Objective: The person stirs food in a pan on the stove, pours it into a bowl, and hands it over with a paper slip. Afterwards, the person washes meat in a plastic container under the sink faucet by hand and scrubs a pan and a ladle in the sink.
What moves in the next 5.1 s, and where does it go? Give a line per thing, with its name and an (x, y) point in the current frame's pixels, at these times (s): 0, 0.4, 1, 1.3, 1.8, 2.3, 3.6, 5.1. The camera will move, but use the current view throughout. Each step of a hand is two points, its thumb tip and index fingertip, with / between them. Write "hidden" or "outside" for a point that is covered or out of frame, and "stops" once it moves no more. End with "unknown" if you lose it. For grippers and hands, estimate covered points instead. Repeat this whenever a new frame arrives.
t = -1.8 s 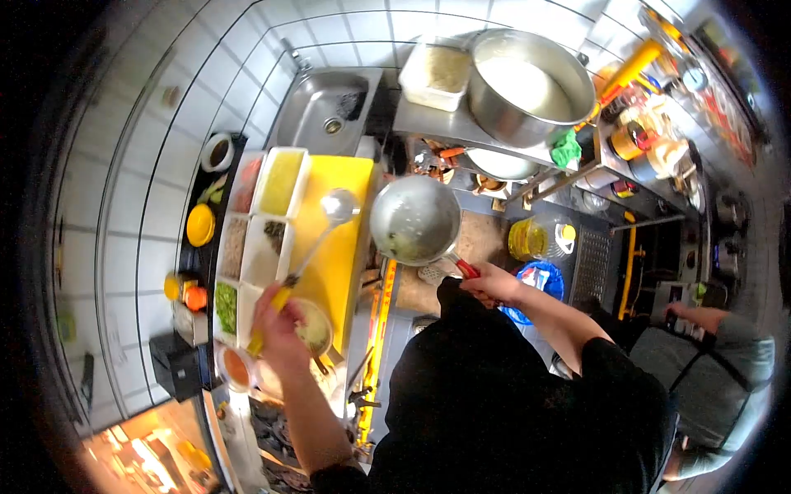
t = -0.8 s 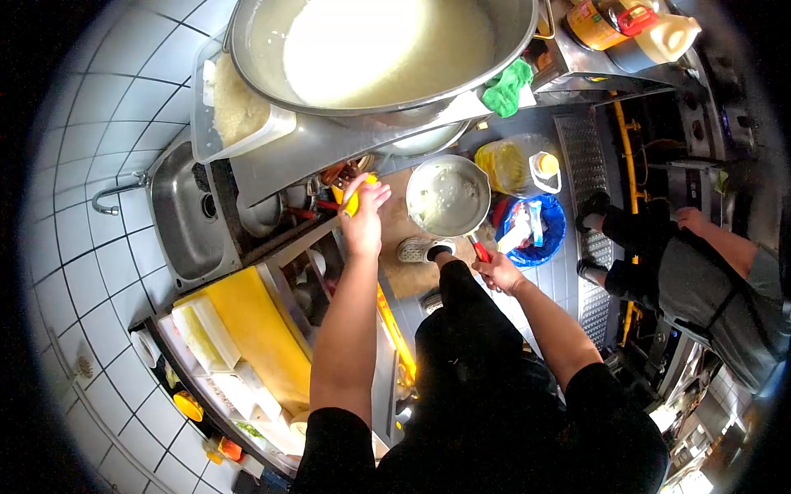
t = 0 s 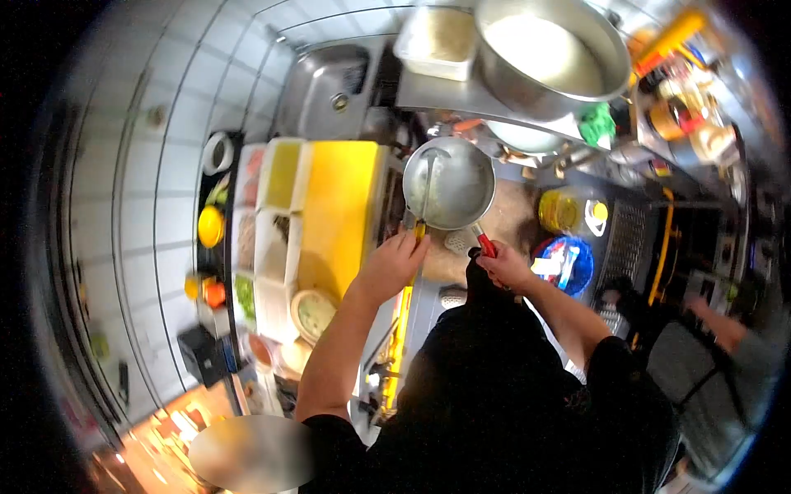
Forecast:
steel saucepan with red handle: (449, 183) (342, 208) (273, 278) (273, 300) (275, 327) (278, 332) (266, 315) (280, 333)
steel ladle with yellow handle: (425, 201) (356, 291) (293, 350) (299, 356) (311, 369) (325, 388) (286, 345) (333, 346)
left hand: (416, 262)/(426, 240) (373, 327)/(358, 304) (321, 358)/(298, 354) (332, 363)/(304, 363) (349, 377)/(324, 377) (359, 398)/(336, 397) (310, 384)/(289, 373) (356, 353)/(343, 353)
right hand: (478, 259)/(482, 259) (401, 273)/(402, 267) (345, 301)/(353, 289) (344, 312)/(345, 302) (345, 330)/(337, 320) (352, 335)/(346, 328) (324, 295)/(321, 281) (328, 300)/(317, 292)

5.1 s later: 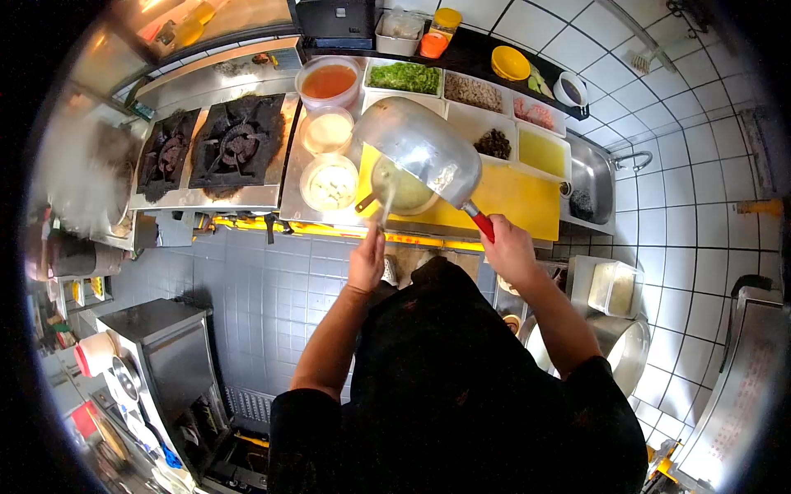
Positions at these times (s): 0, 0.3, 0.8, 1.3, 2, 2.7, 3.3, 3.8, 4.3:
steel saucepan with red handle: (420, 151) (427, 145) (481, 125) (604, 178) (582, 180) stops
steel ladle with yellow handle: (386, 210) (379, 222) (389, 223) (603, 181) (572, 176) (578, 165) stops
brown wooden spoon: (367, 201) (367, 201) (367, 201) (367, 201) (371, 196) (409, 179) (406, 175) (393, 184) (394, 198)
left hand: (383, 240)/(376, 222) (367, 267)/(360, 247) (389, 272)/(376, 253) (608, 213)/(602, 204) (366, 203)/(343, 198) (403, 190)/(402, 190) (410, 206)/(410, 192) (389, 188)/(393, 191) (381, 198)/(388, 200)
right hand: (483, 233)/(490, 222) (484, 229)/(493, 220) (537, 215)/(543, 207) (595, 212)/(594, 217) (577, 204)/(580, 207) (585, 208)/(594, 203) (577, 221)/(589, 214) (573, 234)/(584, 227) (573, 240)/(585, 232)

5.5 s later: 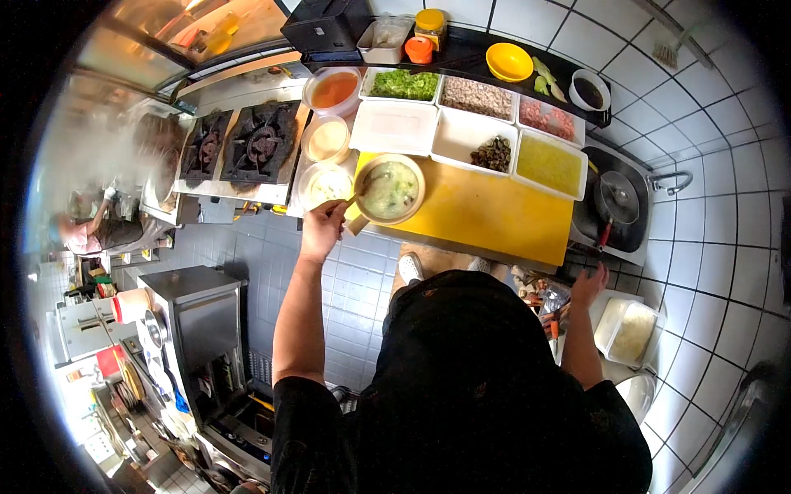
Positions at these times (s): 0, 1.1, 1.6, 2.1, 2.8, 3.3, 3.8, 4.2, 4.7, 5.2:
beige soup bowl with handle: (389, 189) (389, 189) (389, 189) (389, 189) (385, 188) (279, 230) (209, 292) (172, 284) (133, 248) (114, 212)
brown wooden spoon: (357, 196) (342, 204) (346, 194) (337, 199) (339, 211) (258, 272) (211, 324) (178, 311) (138, 270) (119, 228)
white paper slip: hidden hidden hidden hidden hidden hidden (171, 141) (170, 259) (138, 243) (119, 212)
left hand: (343, 206)/(347, 208) (335, 213)/(337, 206) (332, 189)/(338, 196) (365, 224)/(364, 219) (372, 229)/(367, 236) (295, 274)/(300, 279) (229, 319)/(235, 320) (193, 304)/(195, 305) (145, 260)/(148, 263) (125, 221)/(125, 222)
right hand: (585, 271)/(601, 262) (563, 291)/(581, 284) (545, 303)/(565, 298) (548, 262)/(570, 249) (453, 29)/(463, 14) outside (171, 143)/(176, 136) (171, 261)/(172, 256) (139, 236)/(138, 238) (118, 209)/(119, 205)

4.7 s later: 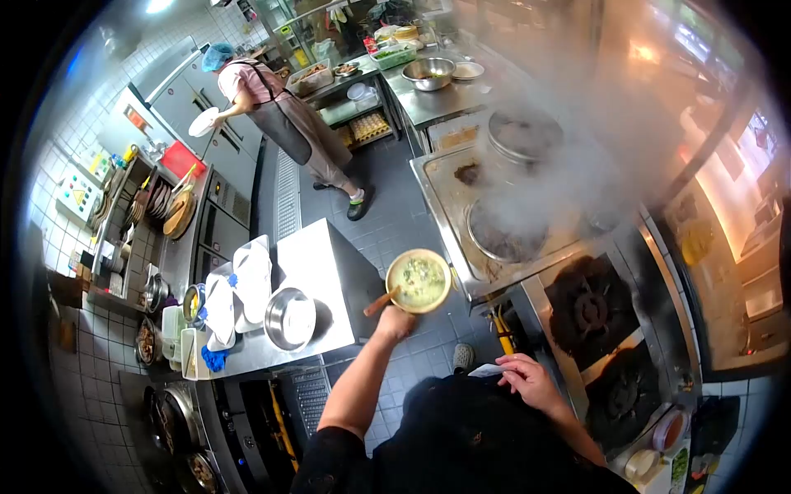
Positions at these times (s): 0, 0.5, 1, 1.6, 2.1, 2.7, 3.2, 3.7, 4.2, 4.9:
beige soup bowl with handle: (418, 280) (406, 139) (411, 103) (425, 94) (436, 88) hidden hidden hidden hidden hidden
brown wooden spoon: (382, 300) (382, 158) (392, 118) (410, 108) hidden hidden hidden hidden hidden hidden
white paper slip: (487, 369) (476, 225) (450, 135) (446, 115) hidden hidden hidden hidden hidden hidden
left hand: (411, 314)/(409, 320) (404, 172)/(403, 173) (406, 129)/(404, 130) (422, 117)/(422, 119) (454, 112)/(458, 117) (488, 355)/(498, 357) (518, 470)/(521, 473) outside outside outside
right hand: (507, 375)/(501, 372) (489, 231)/(491, 224) (454, 139)/(454, 140) (449, 115)/(450, 116) (450, 175)/(450, 168) (430, 465)/(442, 478) (384, 485)/outside outside outside outside

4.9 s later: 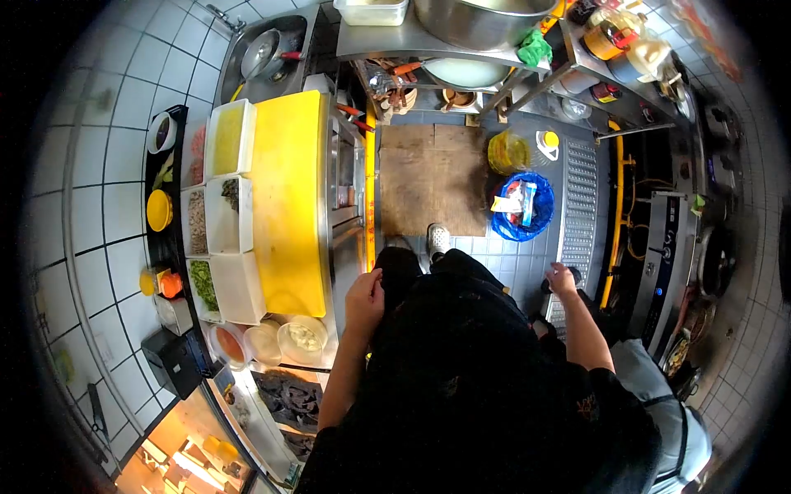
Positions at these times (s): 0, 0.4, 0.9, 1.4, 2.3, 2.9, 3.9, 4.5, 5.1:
flattened brown cardboard sheet: (433, 179) (433, 179) (433, 179) (433, 179) (433, 179) (433, 179) (432, 187) (431, 189) (422, 202)
left hand: (379, 282)/(381, 271) (366, 243)/(368, 233) (347, 236)/(349, 226) (349, 244)/(350, 234) (411, 268)/(406, 254) (404, 289)/(405, 278) (413, 229)/(411, 230) (417, 227)/(416, 227) (414, 250)/(410, 247)
right hand: (547, 273)/(551, 264) (520, 267)/(526, 257) (522, 269)/(528, 259) (516, 249)/(524, 239) (553, 256)/(557, 245) (515, 325)/(521, 313) (485, 292)/(488, 276) (483, 290)/(484, 276) (479, 297)/(481, 283)

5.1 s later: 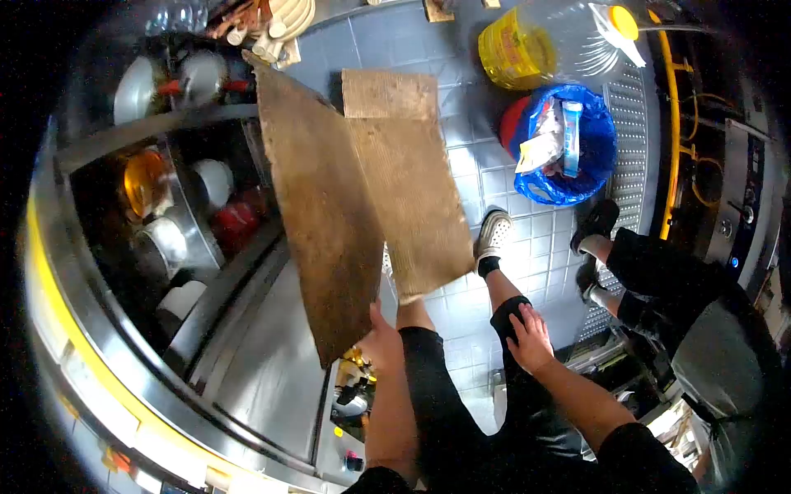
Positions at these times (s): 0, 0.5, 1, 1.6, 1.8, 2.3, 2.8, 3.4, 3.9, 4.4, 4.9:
flattened brown cardboard sheet: (365, 198) (318, 212) (400, 139) (361, 138) (361, 138) (361, 138) (361, 138) (361, 138) (361, 138) hidden hidden
left hand: (373, 306)/(367, 297) (376, 386)/(349, 381) (462, 262)/(459, 239) (411, 461)/(400, 440) outside outside outside (168, 485)/(154, 483) (172, 477)/(154, 473) unknown
right hand: (511, 340)/(513, 316) (514, 337)/(518, 312) (523, 338)/(526, 313) (557, 397)/(577, 369) (551, 427)/(579, 401) (566, 418)/(610, 385) (662, 213)/(667, 169) (67, 156)/(74, 103) unknown

